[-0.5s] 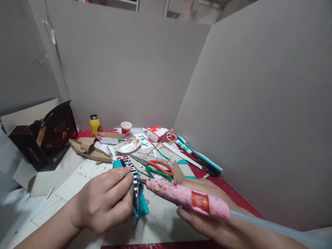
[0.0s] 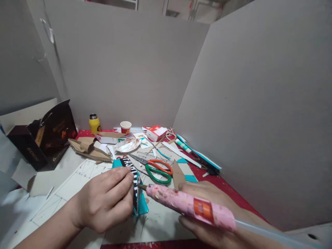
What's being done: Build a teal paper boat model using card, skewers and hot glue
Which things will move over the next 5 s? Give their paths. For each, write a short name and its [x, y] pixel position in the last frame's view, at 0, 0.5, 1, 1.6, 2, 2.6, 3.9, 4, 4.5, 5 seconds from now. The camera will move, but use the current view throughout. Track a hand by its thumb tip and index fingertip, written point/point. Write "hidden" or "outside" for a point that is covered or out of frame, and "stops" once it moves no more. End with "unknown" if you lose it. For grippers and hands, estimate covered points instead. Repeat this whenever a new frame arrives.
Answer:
teal and white paper boat: [134, 187] [134, 189] [129, 202] [133, 220] [136, 221] [137, 220] [139, 217] [138, 219] [135, 207] [141, 211]
pink hot glue gun: [189, 205] [192, 198] [178, 173] hidden hidden hidden hidden hidden hidden hidden
left hand: [128, 201]/[133, 194] [126, 202]/[133, 194] [122, 167]/[120, 170] [133, 181]/[133, 181] [134, 182]/[133, 186] [138, 181]/[136, 184] [133, 179]/[132, 185] [134, 180]/[132, 186] [127, 161]/[133, 171] [134, 188]/[145, 185]
right hand: [176, 213]/[179, 217] [178, 204]/[175, 201] [180, 178]/[180, 175] [143, 181]/[140, 180] [142, 182]/[139, 186] [142, 181]/[139, 185] [142, 180]/[140, 179] [140, 179]/[137, 173] [143, 168]/[140, 172] [141, 175]/[138, 176]

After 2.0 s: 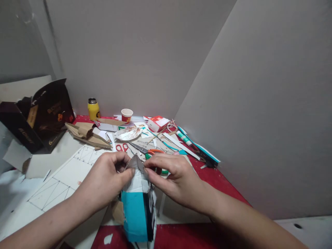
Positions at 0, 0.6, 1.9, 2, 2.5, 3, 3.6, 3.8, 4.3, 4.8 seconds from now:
teal and white paper boat: [139, 208] [140, 207] [141, 204] [140, 205] [137, 194] [142, 198] [138, 190] [138, 186] [138, 190] [132, 177]
left hand: [137, 169]/[135, 173] [141, 168]/[138, 171] [135, 166]/[134, 172] [136, 167]/[134, 173] [130, 147]/[135, 158] [135, 176]/[148, 173] [131, 170]/[138, 163] [132, 169]/[135, 164] [130, 169]/[130, 172] [124, 158]/[129, 154]
right hand: [146, 169]/[143, 174] [145, 168]/[142, 172] [145, 167]/[142, 167] [143, 166]/[140, 160] [146, 156]/[143, 160] [143, 163]/[141, 164] [141, 163]/[136, 160] [142, 160]/[136, 159] [138, 163]/[134, 165] [140, 154]/[135, 143]

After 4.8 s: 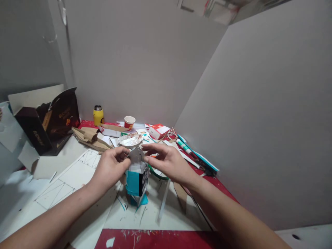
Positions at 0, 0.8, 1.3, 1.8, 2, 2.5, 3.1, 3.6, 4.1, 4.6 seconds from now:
teal and white paper boat: [136, 178] [130, 161] [122, 154] [109, 147] [100, 145] [111, 166] [118, 153] [109, 157] [117, 160] [111, 165]
left hand: [130, 161]/[134, 158] [116, 145]/[116, 143] [112, 136]/[114, 142] [102, 137]/[104, 140] [98, 135]/[99, 137] [108, 148]/[109, 149] [108, 143]/[107, 145] [95, 153]/[96, 153] [105, 159]/[103, 160] [99, 162]/[97, 164]
right hand: [144, 157]/[140, 148] [140, 185]/[142, 144] [139, 166]/[133, 153] [154, 157]/[148, 147] [178, 143]/[171, 137] [168, 156]/[161, 154] [172, 164]/[173, 170] [181, 171]/[186, 182] [171, 181]/[173, 188] [164, 186]/[163, 192]

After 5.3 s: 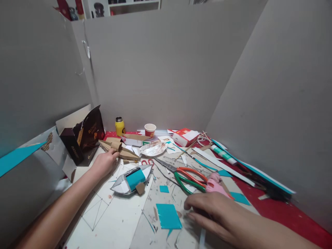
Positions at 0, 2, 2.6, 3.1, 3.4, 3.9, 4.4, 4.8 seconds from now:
brown cardboard boat: [117, 149] [110, 141] [114, 142] [107, 143] [103, 143] stops
red and brown folded card piece: hidden hidden hidden [119, 137] [115, 126] [129, 122] [133, 135] [140, 134]
left hand: [115, 159]/[118, 158] [119, 144]/[117, 140] [116, 143]/[112, 144] [118, 136]/[115, 133] [112, 128]/[110, 127] [131, 125]/[129, 121] [134, 136]/[133, 131] [136, 131]/[135, 126]
right hand: [188, 213]/[186, 218] [195, 179]/[188, 178] [196, 163]/[210, 175] [194, 168]/[206, 179] [190, 170]/[202, 180] [147, 144]/[143, 136] [140, 147]/[139, 144] [139, 140]/[139, 129]

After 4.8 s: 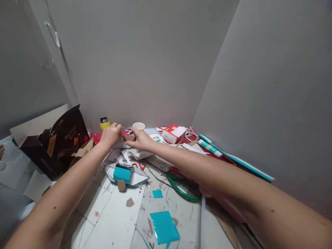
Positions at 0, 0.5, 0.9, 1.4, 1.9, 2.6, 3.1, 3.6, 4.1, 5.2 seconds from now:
white and brown cardboard hull: [124, 142] [122, 143] [122, 143] [121, 142] [119, 149] [118, 149] [118, 149] [116, 149] [116, 146] [116, 139]
red and brown folded card piece: [127, 136] [127, 126] [134, 124] [127, 127] [121, 141] [117, 142] [117, 141] [116, 142] [116, 139] [114, 135]
left hand: [123, 133]/[121, 128] [128, 124]/[125, 121] [125, 123]/[124, 118] [117, 148]/[117, 144] [114, 152]/[113, 148] [112, 149]/[111, 146] [112, 149]/[106, 132] [113, 150]/[110, 139] [113, 148]/[108, 138] [117, 136]/[114, 142]
right hand: [126, 143]/[126, 130] [124, 138]/[126, 118] [133, 128]/[135, 120] [131, 130]/[133, 126] [123, 142]/[123, 139] [122, 144]/[121, 140] unknown

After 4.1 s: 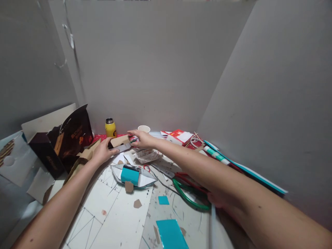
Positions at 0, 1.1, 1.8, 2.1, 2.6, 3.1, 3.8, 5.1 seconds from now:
white and brown cardboard hull: [121, 147] [123, 139] [119, 146] stops
wooden skewer: hidden hidden hidden hidden [154, 135] [166, 121] [182, 159] [164, 157]
left hand: [118, 149]/[113, 139] [125, 137]/[122, 143] [131, 143]/[128, 154] [128, 149]/[125, 155] [128, 152]/[125, 156] [124, 159]/[122, 162] [93, 139]/[91, 140] [113, 144]/[113, 143]

